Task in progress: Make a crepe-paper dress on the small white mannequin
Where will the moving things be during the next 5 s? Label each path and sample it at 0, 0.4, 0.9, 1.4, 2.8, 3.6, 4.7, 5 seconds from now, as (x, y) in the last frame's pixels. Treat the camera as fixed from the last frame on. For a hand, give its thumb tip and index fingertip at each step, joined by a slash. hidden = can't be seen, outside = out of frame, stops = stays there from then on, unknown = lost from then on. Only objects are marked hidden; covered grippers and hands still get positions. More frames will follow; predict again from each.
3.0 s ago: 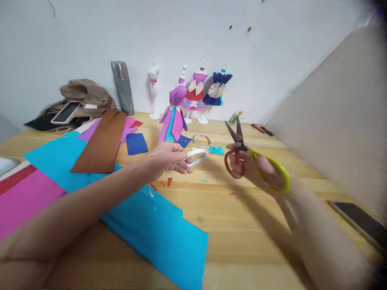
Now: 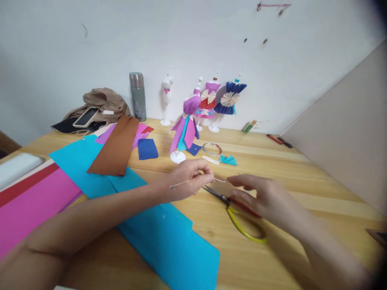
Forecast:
scissors with red and yellow handles: (233, 206) (236, 208) (230, 204) (258, 202) (230, 208) (226, 211) (221, 209) (221, 209)
left hand: (213, 177)/(208, 182) (213, 168)/(206, 172) (207, 171)/(204, 175) (208, 168)/(202, 175) (210, 182)/(210, 183) (211, 164)/(202, 173) (201, 150)/(194, 155) (200, 149)/(192, 154)
right hand: (231, 184)/(226, 182) (219, 172)/(216, 164) (234, 201)/(228, 201) (253, 206)/(250, 197) (217, 207)/(223, 204) (222, 212)/(217, 199) (205, 154)/(204, 156) (207, 148)/(209, 158)

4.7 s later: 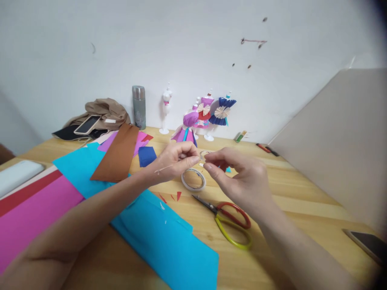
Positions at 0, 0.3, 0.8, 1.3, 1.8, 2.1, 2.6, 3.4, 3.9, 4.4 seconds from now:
left hand: (202, 158)/(196, 163) (201, 158)/(194, 162) (189, 146)/(184, 151) (187, 140)/(184, 146) (179, 130)/(178, 134) (180, 130)/(179, 133) (181, 130)/(181, 134) (183, 126)/(184, 132) (185, 127)/(185, 133) (183, 130)/(183, 135)
right hand: (205, 162)/(204, 164) (206, 157)/(208, 166) (193, 149)/(192, 155) (194, 141)/(195, 148) (188, 132)/(194, 135) (188, 131)/(194, 134) (193, 130)/(193, 135) (193, 128)/(189, 127) (193, 129)/(189, 129) (191, 125)/(189, 127)

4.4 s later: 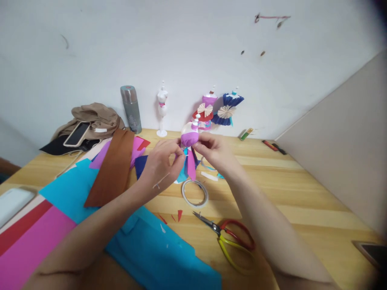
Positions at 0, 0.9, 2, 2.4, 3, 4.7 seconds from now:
right hand: (190, 144)/(188, 145) (189, 152)/(194, 154) (185, 152)/(187, 155) (189, 149)/(187, 156) (188, 150)/(185, 156) unknown

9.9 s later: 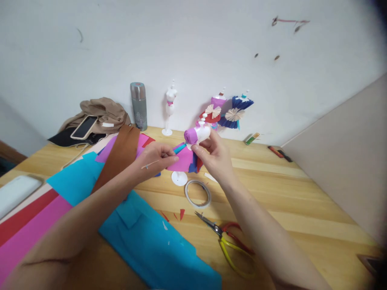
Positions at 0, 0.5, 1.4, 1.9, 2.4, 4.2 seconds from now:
left hand: (179, 159)/(172, 164) (174, 163)/(165, 171) (156, 164)/(146, 173) (159, 174)/(154, 172) (159, 178)/(156, 176) (188, 155)/(189, 139)
right hand: (190, 145)/(194, 125) (191, 145)/(194, 126) (209, 182)/(201, 176) (176, 235)/(166, 226) (170, 244)/(164, 238) (199, 170)/(198, 166)

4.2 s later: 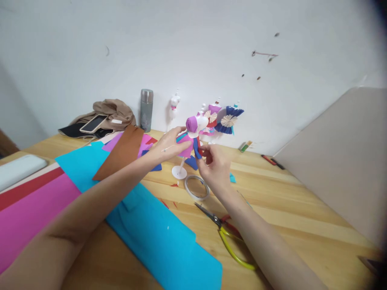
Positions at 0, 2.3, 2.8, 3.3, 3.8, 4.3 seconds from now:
right hand: (199, 156)/(198, 152) (194, 157)/(193, 158) (202, 153)/(194, 148) (198, 157)/(190, 153) (195, 161)/(190, 161) (208, 186)/(225, 198)

